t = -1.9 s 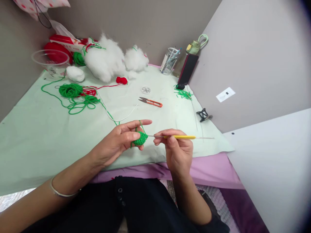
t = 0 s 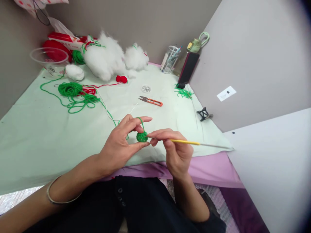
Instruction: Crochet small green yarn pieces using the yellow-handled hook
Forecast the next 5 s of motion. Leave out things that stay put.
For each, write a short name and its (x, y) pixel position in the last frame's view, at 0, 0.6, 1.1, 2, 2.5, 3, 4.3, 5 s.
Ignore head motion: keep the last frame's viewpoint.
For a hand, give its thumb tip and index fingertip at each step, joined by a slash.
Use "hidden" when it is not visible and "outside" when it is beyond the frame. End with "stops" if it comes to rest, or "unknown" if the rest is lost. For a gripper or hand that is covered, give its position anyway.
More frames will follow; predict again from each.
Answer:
yellow-handled crochet hook: (186, 142) (184, 138) (175, 157) (185, 148) (181, 139) (188, 136) (169, 167) (183, 132)
left hand: (151, 140)/(152, 122) (154, 144)/(149, 129) (151, 138)/(150, 120) (149, 132)/(150, 119) (155, 145)/(154, 116) (152, 144)/(150, 115) (151, 138)/(152, 122) (143, 131)/(151, 123)
right hand: (165, 139)/(156, 138) (163, 137)/(154, 135) (155, 140)/(150, 134) (164, 139)/(154, 133) (168, 136)/(162, 134) (172, 135)/(162, 136) (152, 143)/(150, 139) (172, 129)/(165, 132)

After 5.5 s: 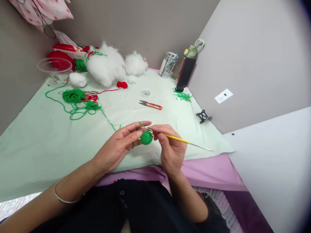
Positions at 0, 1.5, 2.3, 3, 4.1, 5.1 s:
yellow-handled crochet hook: (177, 139) (170, 146) (174, 138) (180, 140) (159, 149) (169, 128)
small green crochet piece: (146, 137) (138, 140) (138, 136) (133, 139) (136, 138) (132, 139)
left hand: (144, 129)/(151, 123) (144, 126)/(149, 114) (142, 126)/(142, 108) (141, 127)/(146, 114) (142, 127)/(143, 112) (142, 125)/(141, 112)
right hand: (158, 133)/(151, 130) (148, 132)/(141, 127) (151, 131)/(145, 128) (160, 132)/(155, 131) (144, 132)/(134, 126) (147, 125)/(139, 122)

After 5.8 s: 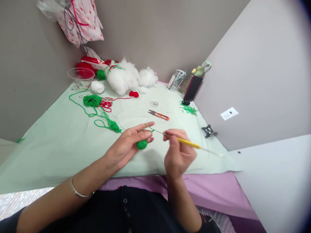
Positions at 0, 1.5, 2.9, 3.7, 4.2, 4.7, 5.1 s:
yellow-handled crochet hook: (188, 143) (175, 129) (128, 100) (161, 100) (144, 106) (154, 101) (159, 99)
small green crochet piece: (141, 144) (141, 137) (126, 110) (129, 115) (127, 109) (128, 107) (135, 109)
orange thread snips: (159, 115) (159, 115) (140, 104) (147, 119) stops
left hand: (155, 133)/(156, 123) (155, 124)/(153, 113) (131, 92)/(125, 98) (141, 108)/(140, 104) (140, 108)/(139, 106) (139, 108)/(138, 111) (139, 103)/(143, 107)
right hand: (167, 135)/(162, 132) (159, 124)/(154, 123) (136, 104)/(137, 109) (159, 98)/(152, 91) (140, 104)/(138, 111) (142, 107)/(140, 110) (149, 101)/(146, 103)

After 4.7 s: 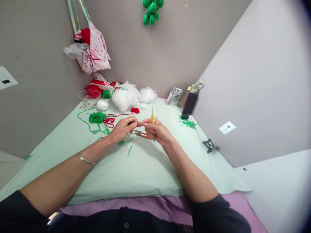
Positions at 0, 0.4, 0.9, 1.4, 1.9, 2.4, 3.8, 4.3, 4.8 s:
yellow-handled crochet hook: (153, 119) (158, 116) (159, 117) (159, 116) (159, 117) (160, 117) hidden hidden (250, 170)
small green crochet piece: (130, 124) (136, 126) (137, 126) (138, 126) (138, 127) (139, 126) (171, 111) stops
left hand: (139, 125)/(138, 128) (139, 120)/(143, 124) (139, 120)/(142, 125) (140, 126)/(142, 124) (141, 128)/(143, 124) (139, 124)/(142, 125) (142, 128)/(143, 129) (136, 123)/(138, 122) (133, 116)/(136, 119)
right hand: (142, 124)/(141, 126) (149, 119)/(146, 120) (150, 118)/(148, 120) (151, 120)/(148, 121) (151, 121)/(147, 122) (152, 119)/(149, 120) unknown

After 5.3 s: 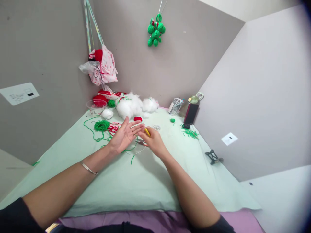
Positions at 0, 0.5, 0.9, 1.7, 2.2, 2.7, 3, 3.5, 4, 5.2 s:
yellow-handled crochet hook: (147, 132) (164, 125) (172, 122) (190, 125) (184, 123) (163, 131) (161, 127) (157, 130) (193, 124) (202, 132)
loose green yarn bundle: (102, 126) (100, 126) (103, 127) (99, 122) (87, 124) (87, 124) (84, 125) (88, 124) (87, 124) (96, 126)
left hand: (130, 116)/(142, 121) (130, 123)/(131, 123) (133, 132)/(132, 133) (103, 112)/(102, 109) (113, 115)/(114, 111) (130, 131)/(129, 133) (106, 112)/(106, 110) (133, 122)/(128, 128) (128, 119)/(120, 124) (96, 105)/(93, 101)
right hand: (138, 134)/(142, 136) (155, 124)/(156, 127) (163, 120)/(165, 123) (183, 118)/(180, 119) (178, 122)/(179, 121) (159, 134)/(161, 134) (153, 128)/(155, 130) (150, 131)/(152, 134) (184, 117)/(182, 116) (194, 120)/(191, 119)

